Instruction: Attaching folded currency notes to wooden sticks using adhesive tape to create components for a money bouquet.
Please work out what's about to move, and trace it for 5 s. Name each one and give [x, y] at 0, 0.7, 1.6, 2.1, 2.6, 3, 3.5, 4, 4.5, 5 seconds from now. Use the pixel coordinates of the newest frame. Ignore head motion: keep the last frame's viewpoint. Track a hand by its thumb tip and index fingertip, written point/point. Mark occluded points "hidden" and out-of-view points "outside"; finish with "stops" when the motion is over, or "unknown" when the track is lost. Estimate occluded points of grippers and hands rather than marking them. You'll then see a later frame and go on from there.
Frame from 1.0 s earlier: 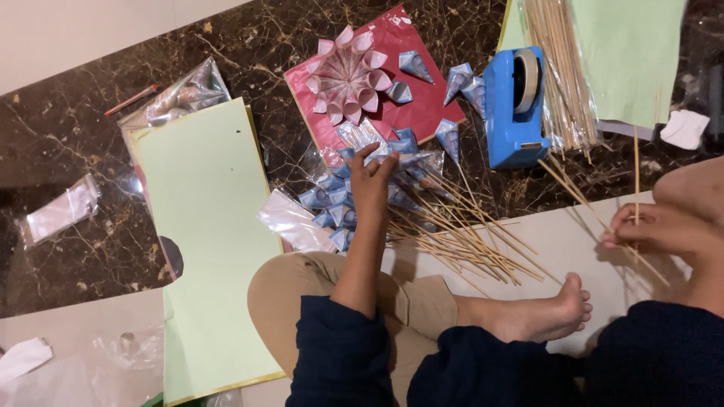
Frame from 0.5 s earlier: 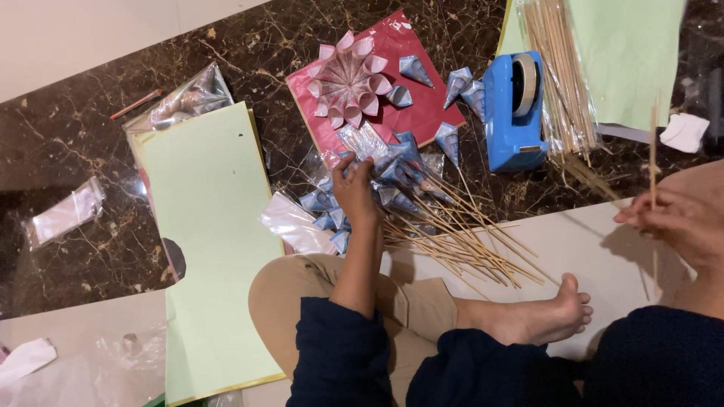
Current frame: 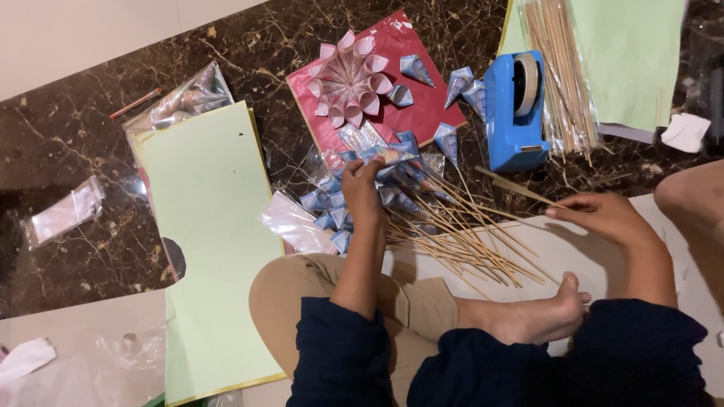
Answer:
folded blue banknote cone: [387, 157] [397, 154] [409, 156] [415, 160] [421, 163] [424, 165] [425, 167] [418, 165] stops
thin wooden stick: [549, 202] [534, 177] [510, 191] [514, 197] [512, 208] [514, 209] [518, 205] [509, 205] [504, 201] [505, 199]
piece of clear adhesive tape: hidden hidden hidden hidden hidden hidden hidden [529, 130] [530, 143] [528, 160]
left hand: [376, 161]/[363, 159] [398, 159]/[394, 157] [415, 167]/[409, 158] [420, 170]/[413, 160] [424, 175]/[416, 166] [430, 177]/[421, 169] [432, 177]/[423, 169] [424, 176]/[418, 173] stops
right hand: [549, 218]/[555, 213] [535, 193]/[538, 174] [504, 194]/[506, 189] [494, 199]/[492, 183] [466, 192]/[467, 178] [468, 193]/[468, 181] [469, 195]/[469, 171] [532, 137]/[537, 143] [538, 147]/[541, 144] [530, 164]/[532, 165]

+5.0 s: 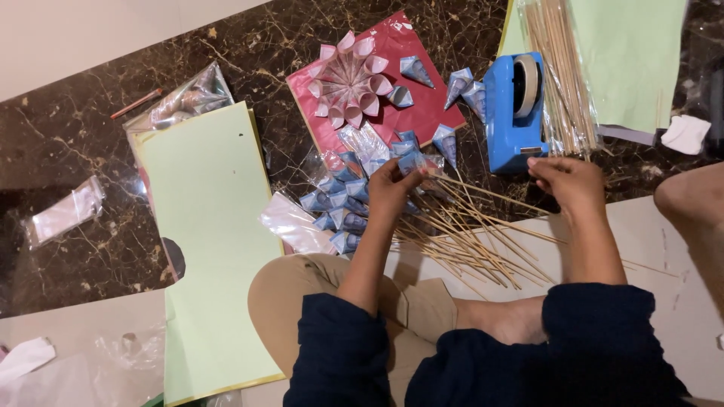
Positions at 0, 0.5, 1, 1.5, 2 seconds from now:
thin wooden stick: [507, 199] [508, 193] [517, 188] [513, 192] [520, 188]
piece of clear adhesive tape: [529, 159] [538, 168] [444, 172] [438, 175] [440, 176]
right hand: [532, 164]/[534, 165] [542, 170]/[547, 176] [447, 176]/[456, 169] [445, 179]/[451, 172] [450, 183]/[460, 168]

